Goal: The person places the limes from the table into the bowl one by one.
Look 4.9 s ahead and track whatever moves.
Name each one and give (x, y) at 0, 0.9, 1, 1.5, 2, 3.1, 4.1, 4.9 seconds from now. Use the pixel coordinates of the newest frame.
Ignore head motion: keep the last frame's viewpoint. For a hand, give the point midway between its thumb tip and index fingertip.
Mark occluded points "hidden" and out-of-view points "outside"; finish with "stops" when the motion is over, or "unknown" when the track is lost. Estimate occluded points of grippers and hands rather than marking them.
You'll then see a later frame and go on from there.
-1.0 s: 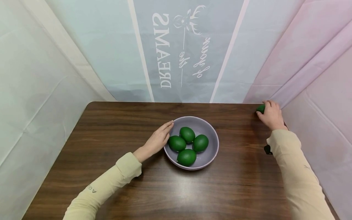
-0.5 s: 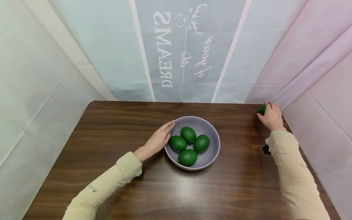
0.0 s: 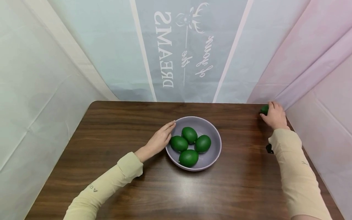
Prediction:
green lime: (266, 110) (267, 114) (267, 114) (268, 116) (267, 118) (263, 116) (258, 115) (250, 115)
right hand: (271, 107) (271, 113) (270, 113) (272, 116) (271, 118) (265, 116) (259, 115) (251, 115)

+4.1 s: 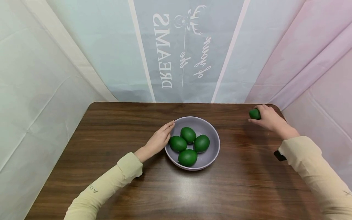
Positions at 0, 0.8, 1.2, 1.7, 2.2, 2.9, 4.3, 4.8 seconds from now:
green lime: (255, 114) (248, 115) (244, 116) (240, 117) (236, 119) (230, 122) (213, 134) (210, 138)
right hand: (257, 115) (249, 115) (244, 116) (240, 118) (236, 119) (229, 122) (211, 136) (208, 141)

